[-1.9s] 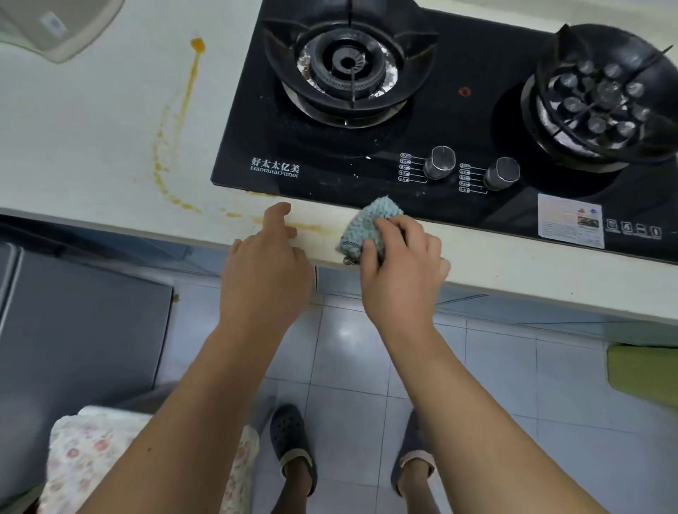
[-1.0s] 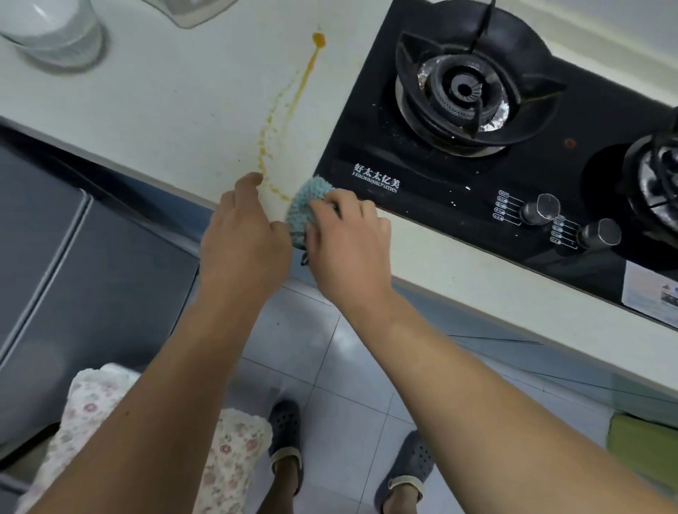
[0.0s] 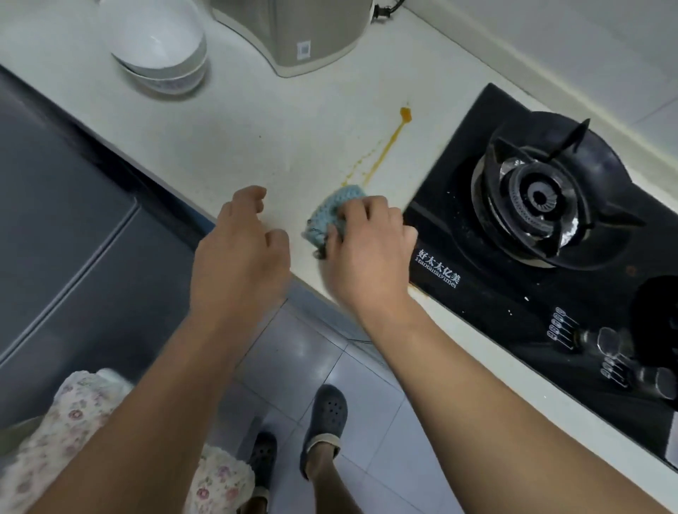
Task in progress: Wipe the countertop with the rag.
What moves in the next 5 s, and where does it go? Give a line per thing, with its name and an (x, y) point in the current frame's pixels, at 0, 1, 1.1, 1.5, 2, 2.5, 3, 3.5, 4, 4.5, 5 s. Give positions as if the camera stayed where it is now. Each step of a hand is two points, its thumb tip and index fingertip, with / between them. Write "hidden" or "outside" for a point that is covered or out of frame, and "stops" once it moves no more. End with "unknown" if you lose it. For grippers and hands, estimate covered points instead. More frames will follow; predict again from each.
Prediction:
blue-green knitted rag: (333, 215) (209, 148) (209, 144) (314, 107) (283, 154) (360, 154) (331, 168) (396, 151) (418, 104) (448, 106) (438, 40)
left hand: (269, 228)/(261, 187) (196, 158)/(175, 131) (197, 155)/(183, 131) (237, 140)/(209, 99) (254, 123)/(224, 95) (280, 150)/(252, 125) (290, 166)/(261, 136) (398, 177)/(411, 158) (422, 117)/(419, 114) (433, 117)/(452, 109) (435, 66)/(441, 68)
right hand: (340, 228)/(350, 219) (220, 174)/(220, 160) (227, 165)/(224, 152) (319, 116)/(322, 102) (284, 182)/(279, 169) (366, 172)/(367, 154) (336, 189)/(342, 170) (431, 214)/(431, 189) (444, 147)/(432, 136) (436, 189)/(424, 184) (451, 155)/(451, 130)

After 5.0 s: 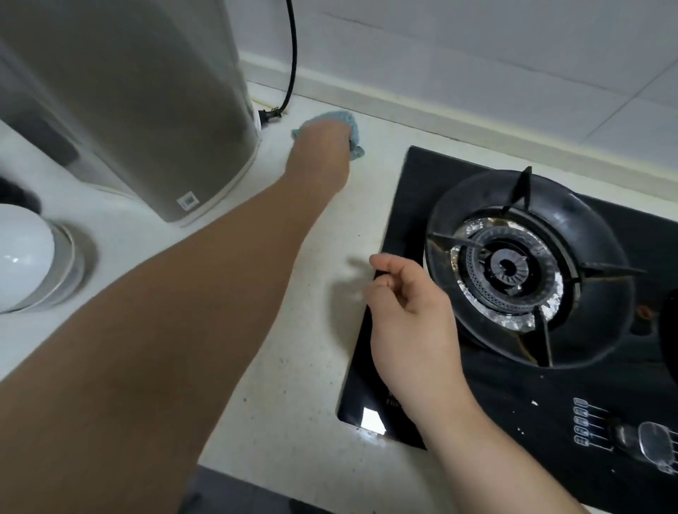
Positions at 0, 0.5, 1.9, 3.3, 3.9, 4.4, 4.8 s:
blue-green knitted rag: (336, 128) (302, 319) (592, 446) (549, 397) (539, 404) (507, 461) (379, 427)
left hand: (343, 152)/(350, 153) (308, 348)/(301, 312) (571, 471)/(589, 460) (388, 419)/(402, 372) (364, 425)/(373, 376) (381, 435)/(397, 393) (363, 480)/(387, 429)
right hand: (380, 285)/(368, 261) (382, 330)/(364, 316) outside (545, 419)/(542, 394) (529, 430)/(522, 405) outside/(499, 461) outside/(362, 441)

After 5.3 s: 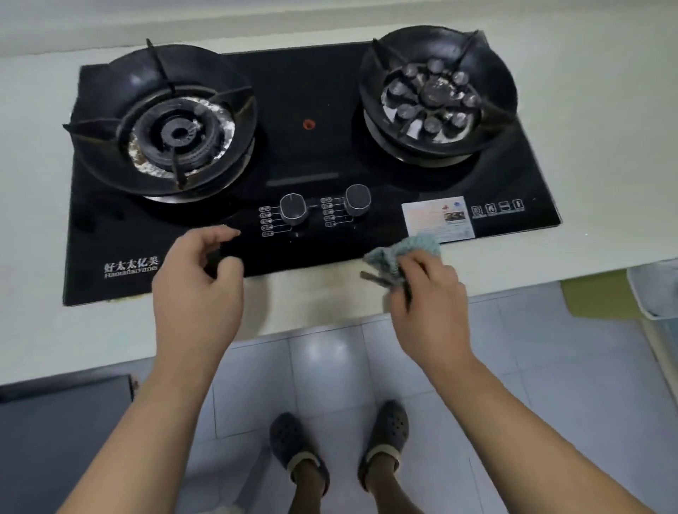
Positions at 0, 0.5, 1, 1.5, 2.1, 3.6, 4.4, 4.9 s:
blue-green knitted rag: (399, 256) (418, 249) (474, 234) (582, 131) (541, 198) (571, 164) outside outside
left hand: (227, 264)/(237, 231) (341, 260)/(359, 231) (442, 226)/(465, 202) (526, 191)/(555, 170) (528, 176)/(560, 165) (597, 156)/(605, 136) outside outside
right hand: (402, 287)/(400, 263) (421, 279)/(417, 253) (482, 267)/(474, 244) (591, 147)/(588, 138) (556, 222)/(539, 220) (578, 195)/(562, 186) outside outside

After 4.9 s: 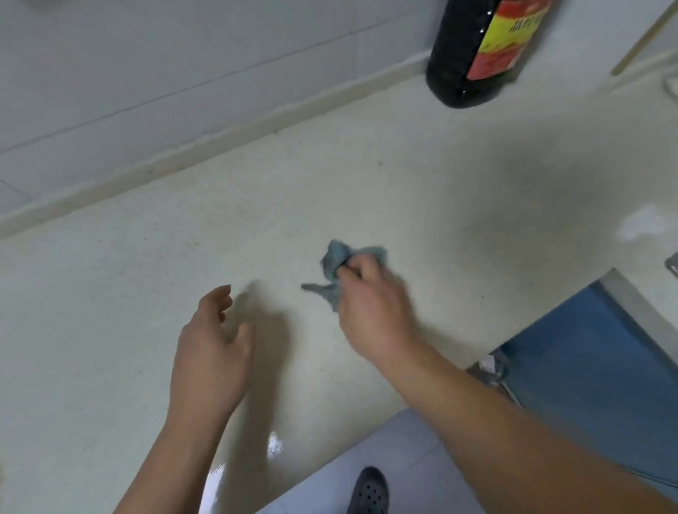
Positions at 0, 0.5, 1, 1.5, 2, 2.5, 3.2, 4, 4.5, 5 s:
blue-green knitted rag: (345, 265) (344, 228) (355, 134) (290, 132) (352, 125) (542, 151) (653, 144) outside outside outside
left hand: (239, 326)/(224, 288) (324, 235)/(315, 209) (322, 165)/(300, 141) (258, 139)/(225, 119) (315, 139)/(295, 113) (517, 166)/(505, 128) (654, 159)/(635, 130) (656, 166)/(644, 151) outside/(665, 208) outside
right hand: (344, 299)/(342, 277) (346, 265)/(338, 248) (363, 151)/(356, 138) (295, 158)/(290, 143) (355, 143)/(353, 127) (540, 160)/(534, 161) (654, 159)/(646, 155) outside outside outside

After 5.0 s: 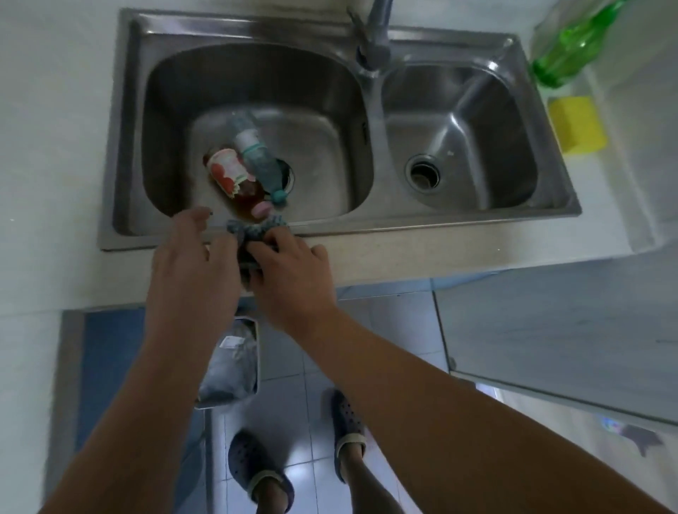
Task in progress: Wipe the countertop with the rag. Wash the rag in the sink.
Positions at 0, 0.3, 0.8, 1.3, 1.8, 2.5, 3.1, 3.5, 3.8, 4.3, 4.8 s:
blue-green knitted rag: (254, 237) (389, 233) (559, 223) (547, 194) (321, 142) (282, 125) (386, 108) (402, 92) (410, 60) (382, 49) (324, 49)
chrome gooseneck faucet: (377, 23) (377, 23) (377, 23) (377, 23) (377, 23) (377, 23) (377, 23) (377, 23) outside outside outside
left hand: (226, 227)/(213, 204) (377, 225)/(358, 201) (541, 237)/(519, 210) (535, 196)/(523, 171) (280, 135)/(295, 119) (283, 119)/(270, 93) (388, 94)/(378, 105) (392, 76)/(386, 86) (401, 40)/(394, 54) (370, 32)/(368, 45) (311, 31)/(310, 46)
right hand: (255, 268)/(254, 251) (395, 260)/(393, 243) (561, 239)/(560, 227) (564, 190)/(544, 186) (337, 145)/(308, 145) (291, 105)/(291, 121) (397, 100)/(397, 99) outside outside outside outside

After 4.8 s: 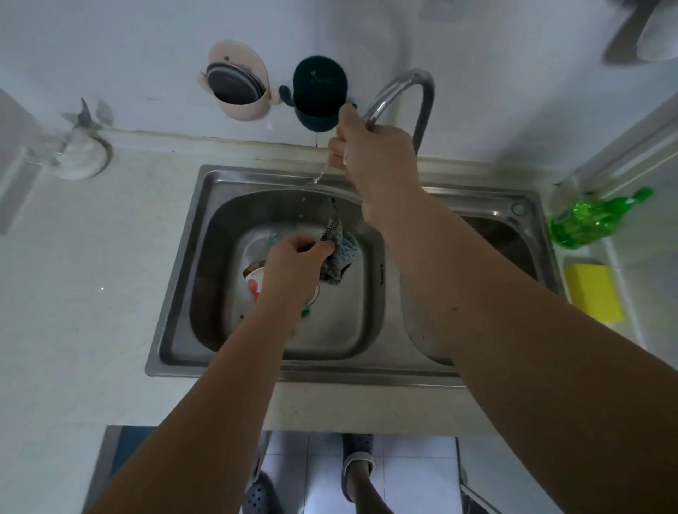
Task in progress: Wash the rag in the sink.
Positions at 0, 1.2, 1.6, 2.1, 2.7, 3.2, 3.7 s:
chrome gooseneck faucet: (413, 83) (407, 125) stops
left hand: (329, 240)/(328, 250) (341, 233)/(345, 239) (332, 250)/(327, 246) (291, 242)/(301, 253) (321, 231)/(325, 244) (328, 238)/(329, 256) (328, 241)/(328, 254)
right hand: (343, 106)/(332, 141) (363, 229)/(358, 233) (350, 252)/(341, 249) (355, 236)/(345, 240) (339, 250)/(327, 252) (328, 242)/(323, 246) (341, 234)/(333, 246)

